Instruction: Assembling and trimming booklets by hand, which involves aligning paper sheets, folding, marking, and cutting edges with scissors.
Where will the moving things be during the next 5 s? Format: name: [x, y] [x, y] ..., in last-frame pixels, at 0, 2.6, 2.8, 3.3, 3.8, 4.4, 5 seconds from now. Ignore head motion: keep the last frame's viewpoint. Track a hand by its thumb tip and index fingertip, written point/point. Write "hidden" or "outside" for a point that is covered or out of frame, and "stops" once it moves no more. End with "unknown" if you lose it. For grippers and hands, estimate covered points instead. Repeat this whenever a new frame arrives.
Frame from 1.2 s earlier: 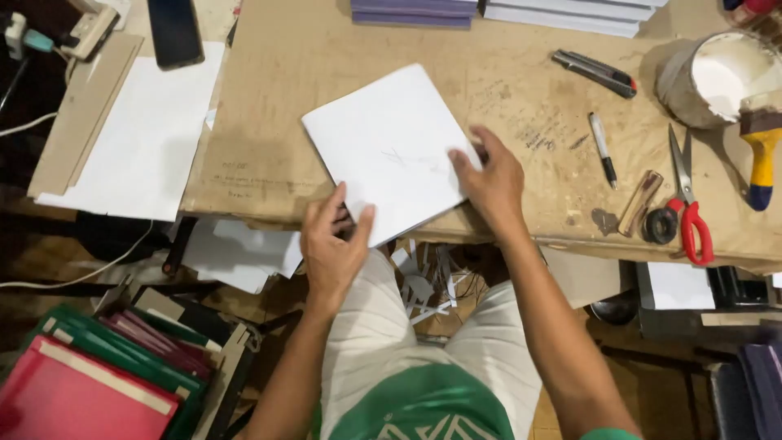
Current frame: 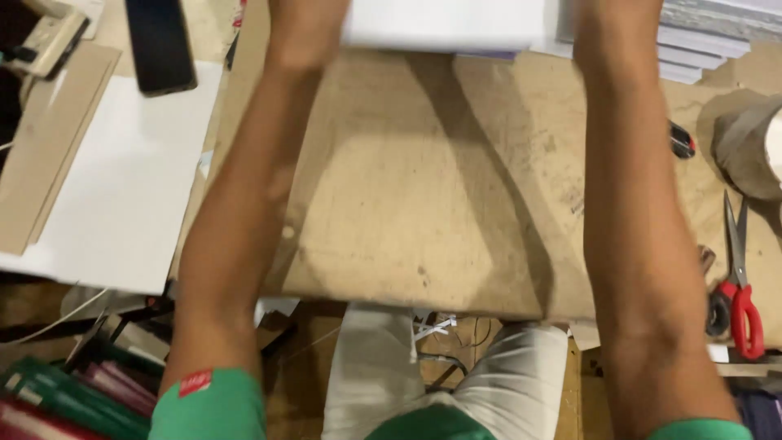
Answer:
stack of pink printed forms: hidden outside outside outside outside [690, 427] [478, 209]
right hand: [537, 25]/[551, 16] outside outside outside outside outside/[740, 439] [596, 305]/[593, 292]

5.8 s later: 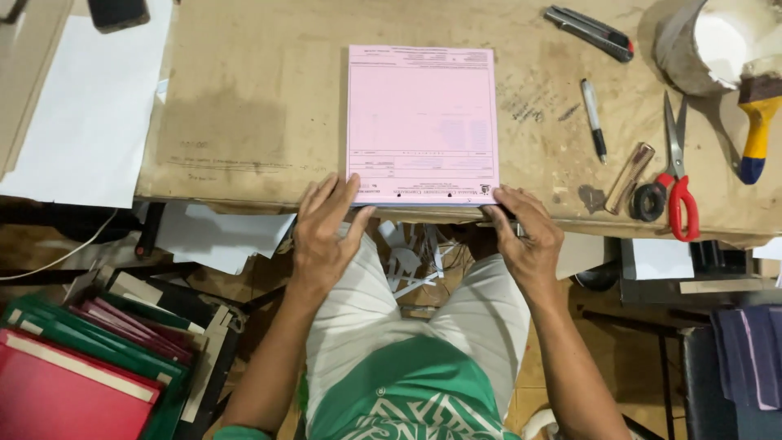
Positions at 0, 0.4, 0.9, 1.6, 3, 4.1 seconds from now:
stack of pink printed forms: [422, 125] [416, 134] [417, 139] [406, 135] [419, 117] [419, 117]
white cover sheets: [222, 235] [222, 235] [222, 235] [208, 225] [232, 237] [451, 220]
left hand: [369, 212]/[356, 178] [348, 218]/[325, 187] [27, 281]/[28, 274] [279, 215]/[262, 205] [238, 279]/[236, 270] [451, 298]/[416, 217]
right hand: [484, 209]/[492, 196] [491, 217]/[502, 190] [494, 212]/[499, 192] [487, 208]/[493, 195] [416, 287]/[416, 281] [434, 300]/[455, 241]

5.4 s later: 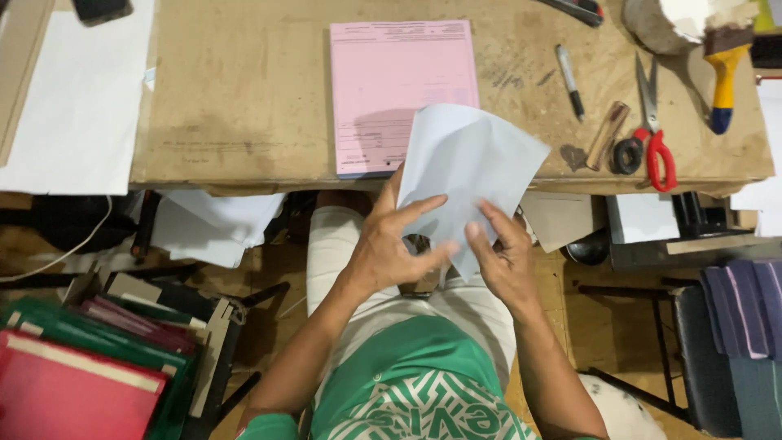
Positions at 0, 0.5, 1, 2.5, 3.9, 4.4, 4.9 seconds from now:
stack of pink printed forms: [398, 83] [398, 83] [398, 83] [398, 83] [398, 83] [426, 173] [430, 171]
white cover sheets: [467, 177] [468, 194] [467, 192] [557, 176] [410, 84] [421, 85] [421, 85]
left hand: [453, 250]/[442, 203] [453, 277]/[444, 211] [456, 283]/[446, 211] [417, 73]/[391, 139] [359, 134]/[341, 117] [345, 179]/[352, 148] [337, 174]/[338, 137]
right hand: [469, 228]/[470, 202] [453, 253]/[457, 228] [448, 260]/[459, 230] [670, 220]/[696, 202] [467, 100]/[482, 90] [525, 154]/[516, 137] [518, 155]/[509, 138]

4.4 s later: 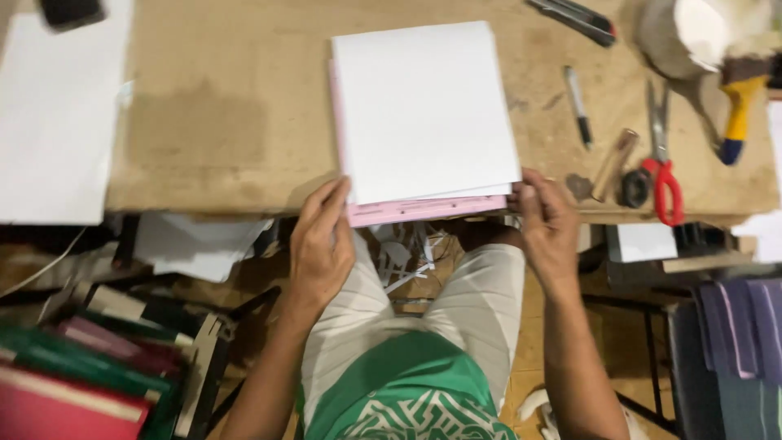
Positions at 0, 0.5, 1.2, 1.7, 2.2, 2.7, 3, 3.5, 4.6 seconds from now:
stack of pink printed forms: [428, 210] [443, 202] [427, 209] [430, 212] stops
left hand: [341, 211]/[349, 179] [332, 205]/[334, 166] [339, 229]/[344, 196] [358, 238]/[339, 203] [340, 218]/[335, 189] [343, 201]/[346, 181] [350, 207]/[342, 183] [350, 203]/[342, 181] [344, 204]/[342, 183]
right hand: [532, 188]/[523, 170] [524, 190]/[515, 172] [515, 196]/[508, 187] [521, 206]/[512, 196] [525, 203]/[516, 194] [502, 186]/[504, 177] [499, 187]/[505, 175] [505, 188]/[509, 175] [502, 198]/[505, 183]

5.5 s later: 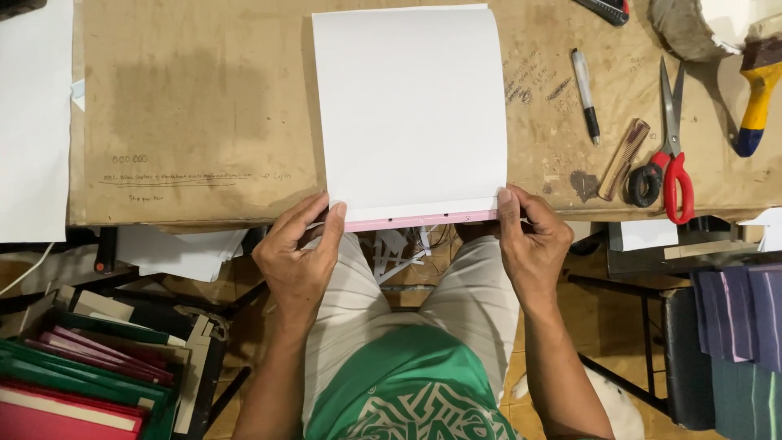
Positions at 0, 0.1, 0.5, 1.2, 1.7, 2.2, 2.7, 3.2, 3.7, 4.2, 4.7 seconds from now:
yellow-handled glue brush: [760, 88] [760, 88] [760, 88] [760, 88] [774, 79] outside outside outside outside [474, 236] [456, 230]
left hand: [338, 207]/[323, 195] [339, 207]/[324, 195] [332, 208]/[324, 198] [363, 204]/[382, 185] [416, 193]/[404, 149] [422, 196]/[414, 132] [424, 201]/[414, 137] [420, 203]/[410, 137] [408, 189]/[411, 131] [392, 195]/[403, 142] [389, 196]/[410, 135]
right hand: [507, 191]/[502, 186] [506, 192]/[503, 186] [503, 195]/[500, 189] [500, 192]/[504, 180] outside/[735, 78] outside outside outside outside [441, 235]/[456, 225] [446, 239]/[457, 223]

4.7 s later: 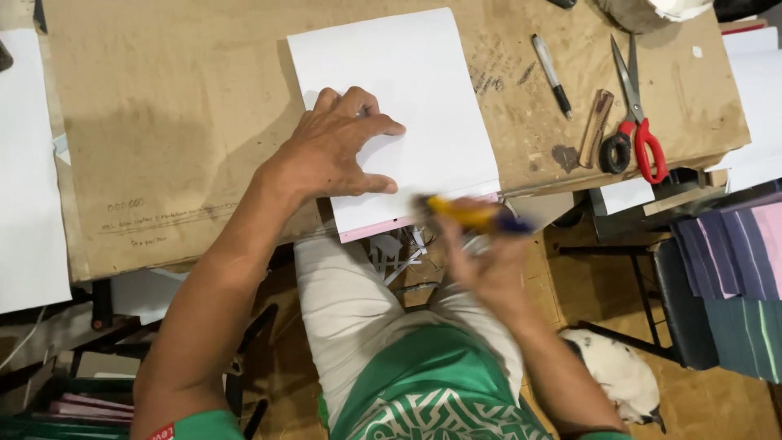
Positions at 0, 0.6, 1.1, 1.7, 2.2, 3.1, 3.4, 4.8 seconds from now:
yellow-handled glue brush: [464, 213] [337, 283] [345, 301] [524, 206] [589, 216] [558, 225] [401, 277] [725, 41]
right hand: [454, 224]/[462, 207] [351, 281]/[347, 277] [357, 295]/[353, 280] [491, 210]/[500, 207] [550, 201]/[565, 200] [502, 223]/[535, 208] [400, 264]/[401, 251] [559, 25]/[558, 23]

